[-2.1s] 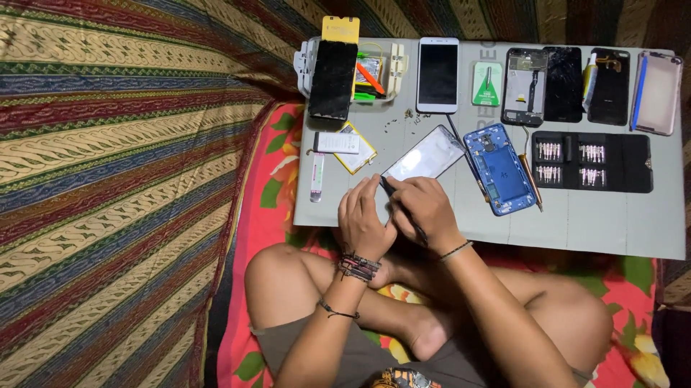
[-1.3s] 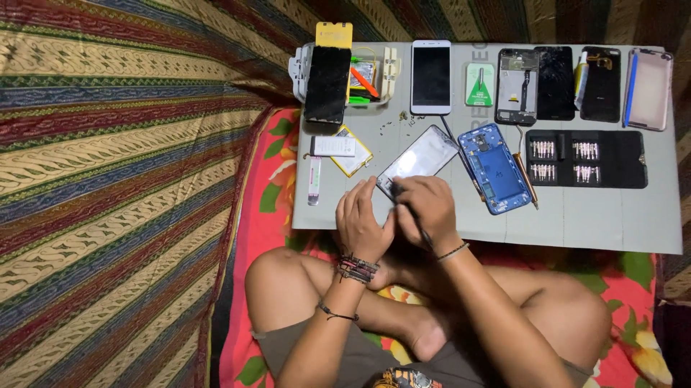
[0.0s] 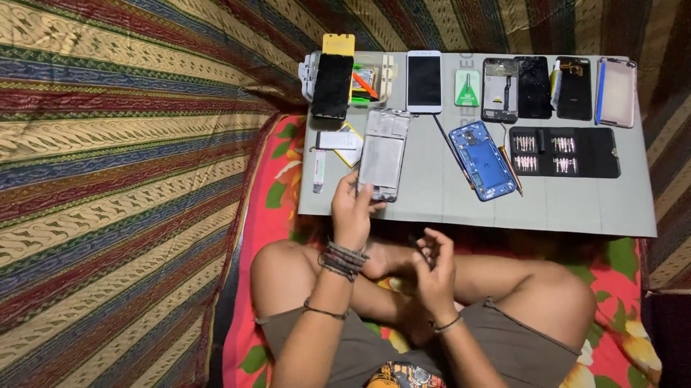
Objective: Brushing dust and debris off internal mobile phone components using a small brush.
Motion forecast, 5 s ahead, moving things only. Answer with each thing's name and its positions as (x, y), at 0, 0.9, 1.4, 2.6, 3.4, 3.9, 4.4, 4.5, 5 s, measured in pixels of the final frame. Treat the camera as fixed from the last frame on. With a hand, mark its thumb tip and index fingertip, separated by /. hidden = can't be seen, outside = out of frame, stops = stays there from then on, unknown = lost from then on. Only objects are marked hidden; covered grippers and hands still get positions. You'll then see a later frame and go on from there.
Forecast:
grey phone mid-frame: (382, 156) (393, 181) (377, 187) (389, 209) (372, 197) (384, 202) (389, 210) (399, 217) (385, 212)
small black brush: (425, 252) (479, 252) (426, 251) (425, 241) (420, 272) (429, 263) (435, 256) (439, 242) (426, 254)
left hand: (368, 184)/(363, 172) (393, 211)/(388, 175) (360, 198)/(372, 177) (364, 211)/(390, 195) (348, 205)/(381, 182) (361, 212)/(393, 188) (364, 215)/(394, 195) (372, 222)/(398, 203) (359, 217)/(386, 196)
right hand: (415, 254)/(426, 232) (456, 240)/(444, 220) (411, 243)/(408, 221) (413, 229)/(409, 213) (402, 259)/(400, 243) (413, 251)/(412, 234) (423, 233)/(415, 226) (425, 222)/(419, 214) (412, 234)/(406, 227)

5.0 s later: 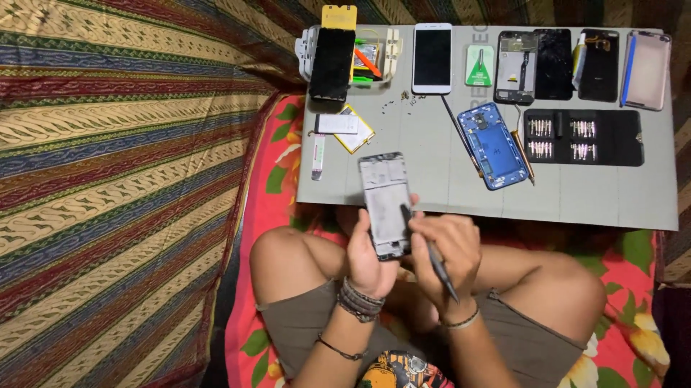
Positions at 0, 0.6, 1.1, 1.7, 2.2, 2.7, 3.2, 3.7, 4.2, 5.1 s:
grey phone mid-frame: (388, 205) (378, 199) (370, 197) (376, 197) (398, 204) (405, 158) (409, 154) (406, 160) stops
small black brush: (430, 252) (434, 270) (427, 276) (432, 275) (439, 250) (426, 206) (421, 201) (438, 193) (433, 215) (431, 201)
left hand: (360, 210)/(389, 188) (356, 209)/(383, 181) (348, 206)/(376, 179) (354, 206)/(383, 179) (370, 209)/(398, 189) (403, 173)/(390, 153) (406, 175)/(394, 158) (408, 185)/(391, 153) (412, 194)/(394, 150) (413, 194)/(395, 149)
right hand: (415, 230)/(409, 223) (416, 261)/(415, 237) (406, 263)/(406, 243) (411, 258)/(407, 242) (421, 226)/(414, 215) (413, 196)/(414, 175) (404, 199)/(412, 173) (424, 189)/(428, 164) (422, 206)/(417, 190) (423, 190)/(426, 179)

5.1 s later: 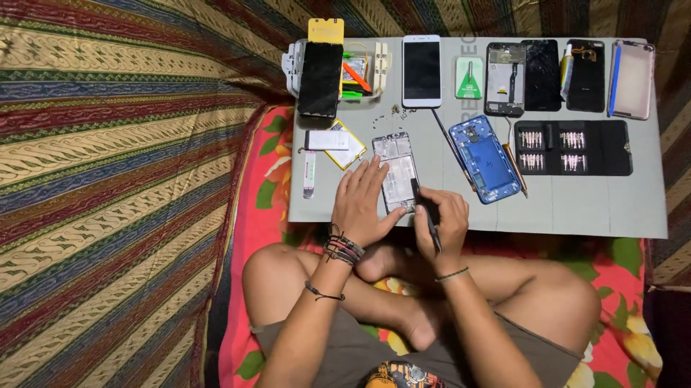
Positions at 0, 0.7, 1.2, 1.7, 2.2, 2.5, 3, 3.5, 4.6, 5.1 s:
small black brush: (426, 216) (428, 199) (437, 230) (432, 219) (419, 191) (430, 217) (429, 226) (417, 189) (416, 220) (403, 200)
left hand: (407, 208)/(387, 163) (407, 209)/(388, 164) (407, 209)/(387, 165) (408, 209)/(388, 165) (405, 209)/(387, 165) (406, 208)/(387, 164) (405, 209)/(386, 164) (402, 211)/(383, 161) (392, 212)/(377, 155) (389, 213)/(376, 155)
right hand: (418, 205)/(420, 193) (417, 185)/(416, 178) (424, 214)/(420, 210) (419, 205)/(415, 202) (407, 179)/(405, 174) (418, 201)/(412, 198) (415, 210)/(410, 206) (402, 171)/(400, 166) (394, 203)/(393, 197) (386, 192)/(384, 186)

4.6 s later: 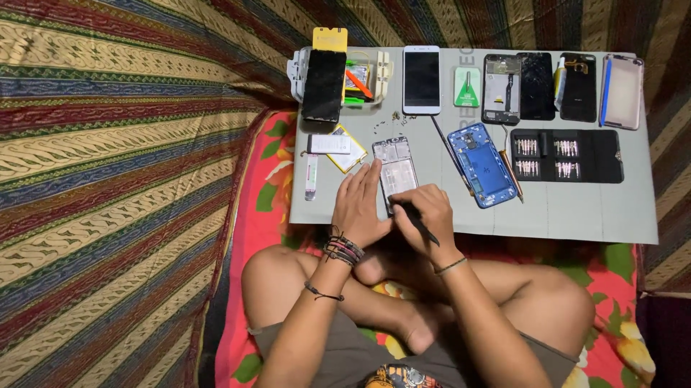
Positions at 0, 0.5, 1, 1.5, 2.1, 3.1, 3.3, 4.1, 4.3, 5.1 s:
small black brush: (416, 221) (403, 202) (444, 197) (439, 189) (435, 189) (430, 156) (430, 155) (450, 155) (441, 155) (448, 186)
left hand: (392, 214)/(377, 159) (389, 215)/(376, 159) (409, 216)/(380, 159) stops
right hand: (394, 205)/(393, 199) (386, 194)/(384, 188) (425, 202)/(423, 179) (420, 197)/(419, 173) (413, 198)/(412, 182) (416, 165)/(412, 158) (417, 163)/(414, 153) (436, 162)/(435, 156) (430, 162)/(429, 157) (438, 193)/(437, 187)

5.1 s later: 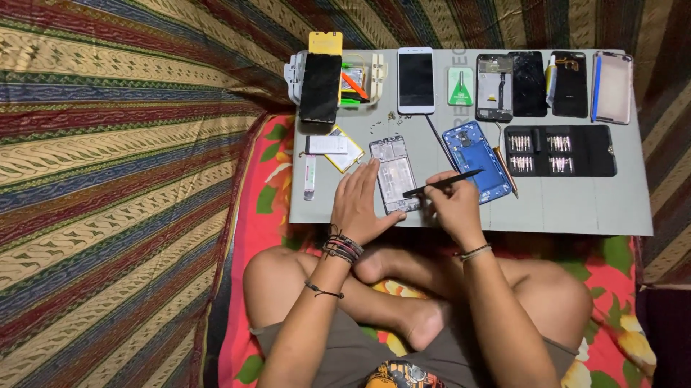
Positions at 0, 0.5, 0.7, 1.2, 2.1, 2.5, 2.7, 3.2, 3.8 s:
small black brush: (443, 182) (442, 187) (439, 187) (422, 185) (426, 172) (420, 161) (426, 154) (417, 150) (440, 148)
right hand: (433, 189)/(432, 184) (431, 193)/(429, 188) (422, 194)/(421, 189) (408, 190)/(410, 180) (409, 179)/(410, 176) (407, 166)/(409, 163) (409, 158)/(410, 155) (406, 154)/(405, 152) (425, 153)/(427, 151)

